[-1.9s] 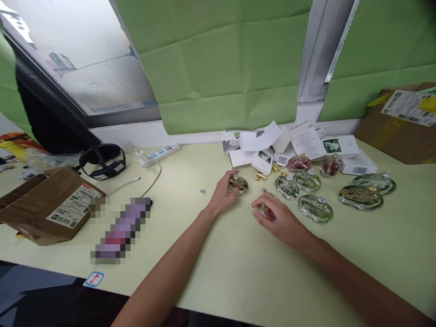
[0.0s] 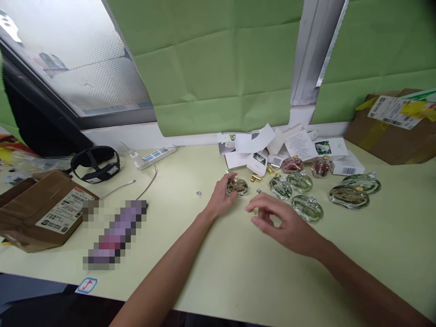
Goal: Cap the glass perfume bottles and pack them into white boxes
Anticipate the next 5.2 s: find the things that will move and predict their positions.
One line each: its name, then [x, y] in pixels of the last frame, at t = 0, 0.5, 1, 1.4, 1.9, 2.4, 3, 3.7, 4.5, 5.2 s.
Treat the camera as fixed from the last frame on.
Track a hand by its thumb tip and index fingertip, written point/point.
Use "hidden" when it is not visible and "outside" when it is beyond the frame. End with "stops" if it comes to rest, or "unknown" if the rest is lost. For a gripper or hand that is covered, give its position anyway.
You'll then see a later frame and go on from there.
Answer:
white box with yellow picture: [300, 145] [301, 146] [295, 164] [286, 189] [268, 227] [268, 234] [269, 235] [267, 235] [250, 194] [262, 200]
glass perfume bottle with green leaves: [307, 208] [307, 208] [307, 208] [307, 208] [307, 208] [308, 208] [324, 194] [318, 191] stops
left hand: [234, 194]/[236, 176] [232, 189]/[232, 174] [240, 189]/[234, 172] [259, 214]/[265, 210] [264, 210]/[263, 202] [266, 216]/[264, 208] [266, 216]/[266, 205] [266, 218]/[266, 204] [242, 180]/[237, 170] [250, 187]/[248, 176]
right hand: [257, 217]/[249, 212] [308, 138]/[317, 136] unknown

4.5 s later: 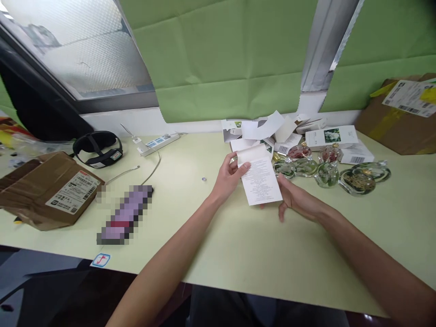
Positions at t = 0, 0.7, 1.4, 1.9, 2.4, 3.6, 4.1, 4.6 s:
white box with yellow picture: [260, 177] [269, 185] [299, 173] [307, 173] [306, 174] [253, 116] stops
white box with green gardenia picture: [331, 136] [331, 136] [331, 136] [331, 136] [331, 136] hidden [321, 150] [338, 106]
left hand: [251, 163]/[245, 155] [259, 171]/[256, 161] [275, 193]/[281, 180] [273, 193]/[284, 174] [266, 195]/[286, 179] [274, 127]/[270, 110] [299, 145]/[312, 122] [258, 122]/[268, 100]
right hand: [276, 177]/[257, 181] [286, 193]/[264, 189] [286, 179]/[278, 165] [284, 178]/[279, 166] [288, 176]/[280, 166] unknown

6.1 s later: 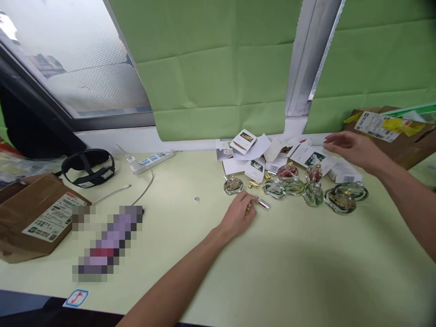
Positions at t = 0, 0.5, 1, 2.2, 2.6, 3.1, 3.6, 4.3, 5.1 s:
white box with green gardenia picture: [314, 158] [302, 176] [286, 199] [287, 206] [290, 207] [287, 208] [287, 210] stops
left hand: [251, 207]/[259, 203] [263, 216]/[266, 209] [256, 199]/[260, 196] [258, 207]/[257, 199] [262, 209]/[260, 206] [260, 205]/[258, 205] [263, 208]/[257, 204] [265, 210]/[261, 198] [271, 226]/[270, 195]

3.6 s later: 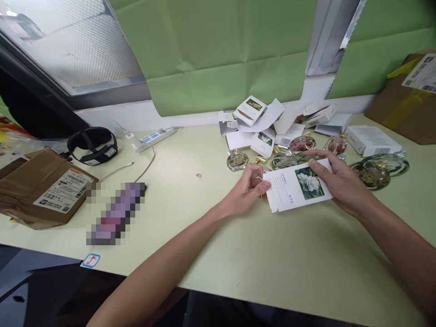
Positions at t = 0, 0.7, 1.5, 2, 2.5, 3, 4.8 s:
white box with green gardenia picture: [298, 185] [296, 187] [297, 188] [296, 187] [296, 187] [295, 204] [256, 180]
left hand: [270, 182]/[263, 179] [272, 184]/[268, 172] [279, 202]/[279, 169] [279, 200]/[278, 169] [280, 206]/[279, 170] [283, 214]/[289, 179] [254, 208]/[276, 170]
right hand: [308, 161]/[305, 153] [305, 164]/[301, 156] [304, 162]/[299, 157] [303, 162]/[300, 159] [304, 163]/[299, 159] [296, 173]/[289, 169] [337, 125]/[339, 124]

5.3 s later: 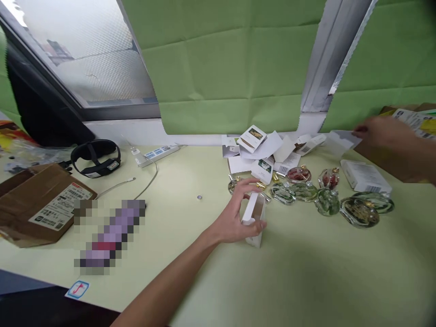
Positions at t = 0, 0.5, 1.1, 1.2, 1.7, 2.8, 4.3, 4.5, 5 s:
white box with green gardenia picture: [255, 219] [260, 220] [256, 240] [262, 257] stops
white folded cardboard insert: [337, 157] [357, 163] [299, 197] [294, 200] [266, 190] [271, 201] [271, 191] [272, 191] [276, 189]
left hand: [266, 225]/[262, 194] [252, 198]/[253, 187] [259, 204]/[256, 185] [274, 223]/[261, 184] [278, 222]/[254, 174] [279, 230]/[265, 181] [281, 236]/[262, 180] [280, 232]/[263, 180] [284, 254]/[270, 182]

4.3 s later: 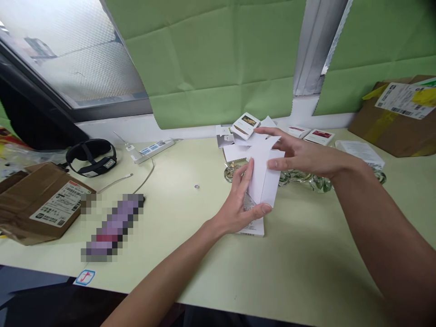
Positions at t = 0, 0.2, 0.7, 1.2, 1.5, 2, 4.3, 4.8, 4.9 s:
white box with green gardenia picture: [253, 226] [253, 226] [253, 226] [253, 226] [253, 226] [253, 226] [265, 198] stops
white folded cardboard insert: [264, 171] [264, 171] [267, 168] [269, 169] [265, 169] [260, 174] hidden [255, 162] [255, 162]
left hand: [272, 209]/[253, 159] [272, 206]/[254, 159] [277, 225]/[260, 160] [270, 205]/[260, 163] [259, 193]/[257, 184] [264, 200]/[268, 179] [264, 194]/[250, 179] stops
right hand: [268, 166]/[255, 131] [267, 166]/[254, 131] [266, 159]/[255, 127] [267, 159]/[256, 128] [262, 158]/[258, 124] [250, 164]/[255, 132] unknown

